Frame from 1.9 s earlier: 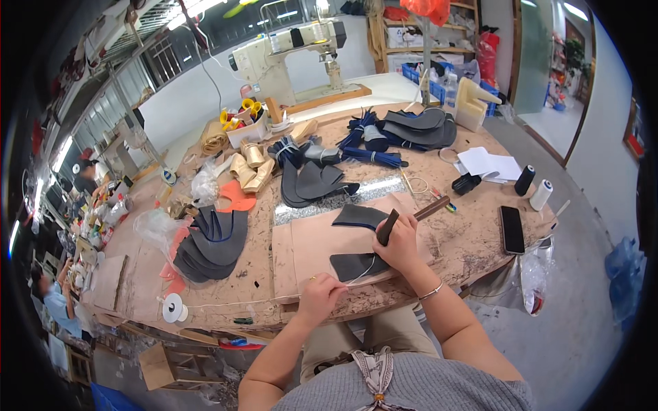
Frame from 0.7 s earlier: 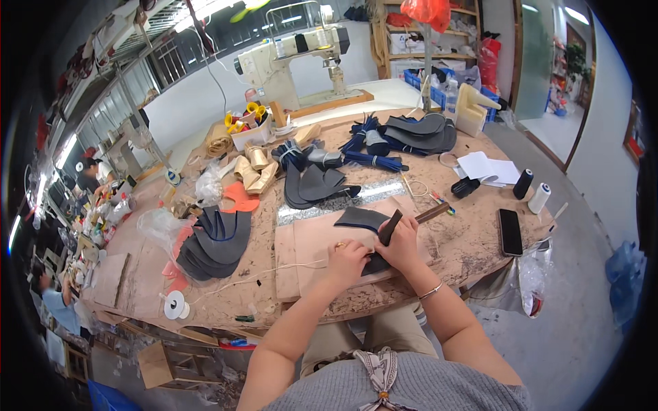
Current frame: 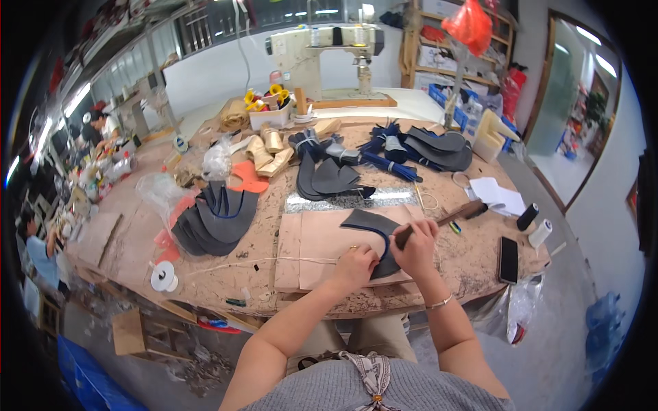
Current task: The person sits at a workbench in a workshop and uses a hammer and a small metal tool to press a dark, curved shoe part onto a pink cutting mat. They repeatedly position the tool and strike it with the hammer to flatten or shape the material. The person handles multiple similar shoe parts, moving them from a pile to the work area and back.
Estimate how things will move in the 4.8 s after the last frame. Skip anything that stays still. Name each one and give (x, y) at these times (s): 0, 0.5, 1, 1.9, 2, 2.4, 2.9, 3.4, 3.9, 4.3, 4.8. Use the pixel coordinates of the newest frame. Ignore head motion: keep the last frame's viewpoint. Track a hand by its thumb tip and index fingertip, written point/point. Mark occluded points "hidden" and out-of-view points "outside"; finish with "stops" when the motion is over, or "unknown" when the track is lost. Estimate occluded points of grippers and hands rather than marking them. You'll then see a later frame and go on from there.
wooden-handled hammer: (442, 221) (433, 230) (428, 220) (422, 215) (406, 223) (404, 219) (390, 223) (393, 217) (385, 213) (366, 224) (359, 222)
dark curved shoe part with blue trim: (383, 225) (392, 226) (388, 225) (381, 223) (377, 221) (373, 221) (374, 219) (370, 219) (366, 215) (394, 232) (390, 231)
white cord on a spool: (272, 260) (273, 268) (272, 267) (263, 269) (263, 269) (260, 269) (256, 269) (253, 271) stops
left hand: (375, 262)/(375, 261) (376, 261)/(378, 260) (373, 265)/(375, 262) (361, 265)/(361, 263) (360, 264)/(361, 262) (352, 265)/(352, 264) (349, 263)/(350, 262) (345, 265)/(345, 264) (339, 266)/(341, 265) (338, 266)/(336, 265) (330, 269)/(327, 267)
right hand: (393, 237)/(398, 235) (394, 239)/(402, 236) (392, 241)/(399, 239) (383, 240)/(387, 239) (378, 243)/(383, 241) (373, 244)/(378, 241) (364, 246)/(370, 244) (360, 241)/(365, 241) (353, 240)/(359, 240) (345, 248)/(351, 247) (337, 251)/(341, 248)

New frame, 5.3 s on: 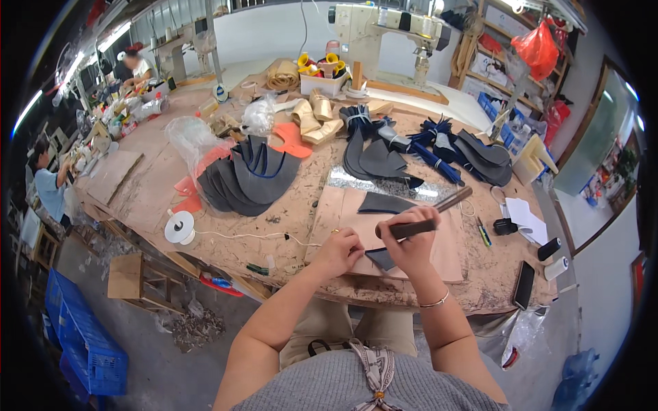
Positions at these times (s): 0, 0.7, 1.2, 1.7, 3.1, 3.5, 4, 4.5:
wooden-handled hammer: (436, 210) (463, 244) stops
dark curved shoe part with blue trim: (398, 206) (420, 228) (420, 228) (419, 227) (307, 165) (259, 194) stops
small thread snips: (484, 233) (484, 233) (435, 242) (366, 251) (507, 387) (505, 368) hidden hidden
small black case: (505, 226) (505, 226) (479, 210) (483, 206) (483, 206) (483, 206) (471, 201) (516, 234)
left hand: (361, 254)/(357, 251) (353, 251)/(354, 248) (354, 252)/(351, 251) (353, 253)/(350, 250) (289, 145)/(295, 139) (253, 192)/(258, 187) (353, 247)/(353, 242) (355, 248)/(354, 246)
right hand: (382, 227)/(390, 227) (448, 218)/(454, 221) (482, 222)/(480, 220) (369, 253)/(373, 247) unknown

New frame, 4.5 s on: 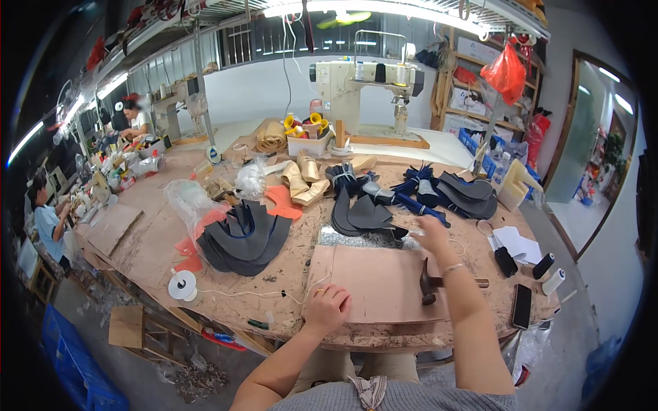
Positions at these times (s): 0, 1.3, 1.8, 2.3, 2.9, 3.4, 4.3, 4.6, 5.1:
wooden-handled hammer: (438, 283) (438, 283) (438, 283) (438, 283) (454, 287) (451, 295) (452, 296) (453, 289) (457, 289)
dark curved shoe part with blue trim: (363, 218) (356, 276) (351, 280) (329, 275) (330, 282) stops
white cord on a spool: (265, 294) (256, 293) (254, 293) (272, 296) (283, 298) stops
left hand: (348, 299)/(347, 298) (317, 281)/(316, 280) (322, 272)/(319, 269) (353, 292)/(353, 288) (380, 293)/(376, 293) (384, 295)/(380, 294) stops
right hand: (414, 235)/(418, 223) (394, 286)/(401, 269) (381, 305)/(380, 291) (380, 293)/(378, 280) (407, 284)/(424, 259) (407, 292)/(419, 267) (412, 291)/(420, 286) (427, 283)/(430, 283) (434, 284)/(432, 289)

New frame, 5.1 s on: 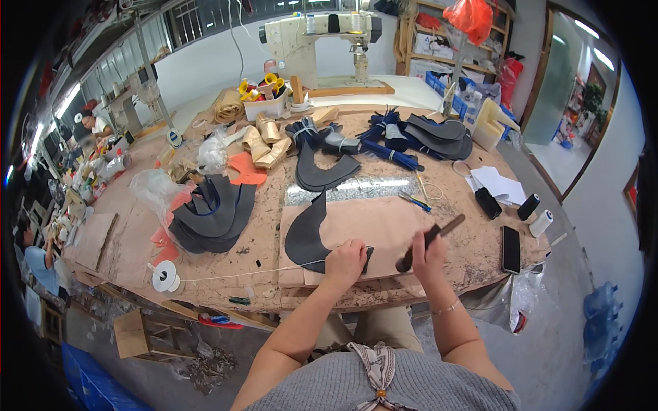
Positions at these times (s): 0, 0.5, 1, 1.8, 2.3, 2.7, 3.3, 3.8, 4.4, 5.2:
wooden-handled hammer: (437, 236) (409, 216) (413, 219) (440, 225) (432, 218) (426, 216) (422, 213) (418, 211) (404, 212) (425, 218)
dark curved shoe part with blue trim: (301, 246) (302, 244) (299, 234) (310, 252) (311, 253) (311, 253) (311, 248) (314, 248) (315, 245) (332, 251)
white cord on a spool: (260, 271) (257, 273) (351, 249) (266, 271) (269, 270) (268, 270) (263, 271) (259, 272) (257, 271) (264, 282)
left hand: (365, 249)/(361, 248) (357, 251)/(354, 249) (339, 254)/(346, 249) (375, 253)/(374, 253) (372, 259)/(375, 251) (372, 257)/(374, 251) (364, 255)/(368, 252) (361, 258)/(364, 255) (359, 257)/(361, 255) (374, 253)/(374, 252)
right hand: (412, 233)/(411, 238) (374, 217)/(378, 221) (375, 218)/(380, 220) (404, 221)/(408, 225) (394, 220)/(398, 224) (387, 221)/(392, 224) (384, 218)/(388, 220) (383, 217)/(385, 221) (371, 222)/(374, 226) (384, 223)/(393, 217)

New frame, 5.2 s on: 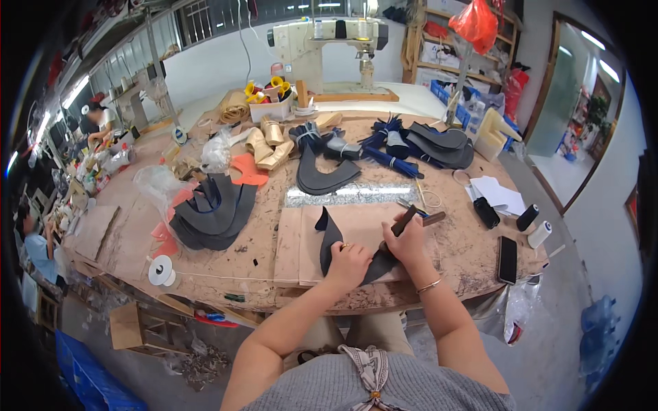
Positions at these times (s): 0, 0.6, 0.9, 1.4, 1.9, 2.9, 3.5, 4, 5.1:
wooden-handled hammer: (422, 222) (426, 212) (424, 210) (414, 212) (426, 209) (416, 220) (414, 219) (429, 213) (410, 218)
dark curved shoe part with blue trim: (329, 252) (330, 250) (330, 242) (335, 238) (335, 241) (353, 269) (362, 276) (377, 273) (374, 274)
white cord on a spool: (260, 281) (260, 279) (260, 281) (262, 283) (262, 285) (282, 260) (261, 262) (266, 270) (261, 277)
left hand: (371, 256)/(371, 255) (368, 257)/(367, 256) (364, 259)/(365, 258) (365, 257)/(366, 257) (368, 258)/(368, 255) (266, 221)/(260, 213) (359, 262)/(362, 259) (368, 256)/(369, 254) (364, 258)/(366, 258)

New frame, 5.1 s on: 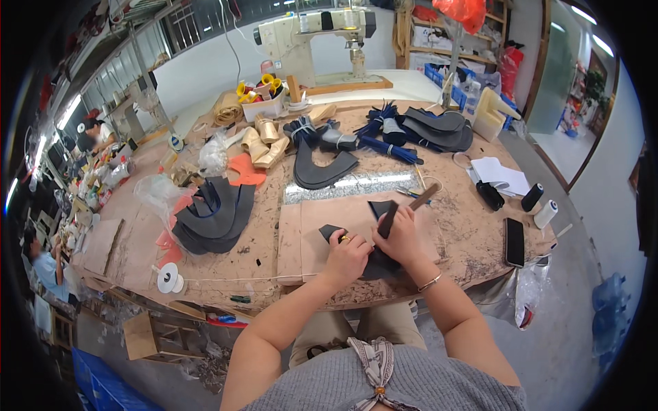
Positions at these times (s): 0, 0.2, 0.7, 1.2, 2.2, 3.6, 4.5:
wooden-handled hammer: (410, 209) (423, 196) (415, 212) (415, 214) (413, 213) (429, 205) (417, 200)
dark curved shoe part with blue trim: (377, 267) (380, 263) (368, 261) (368, 262) (370, 264) (389, 246) (385, 249)
left hand: (366, 252)/(368, 251) (366, 251)/(367, 250) (338, 235)/(334, 211) (341, 273)/(336, 269) (358, 250)/(359, 249) (375, 245)/(376, 244) (373, 248)/(372, 247)

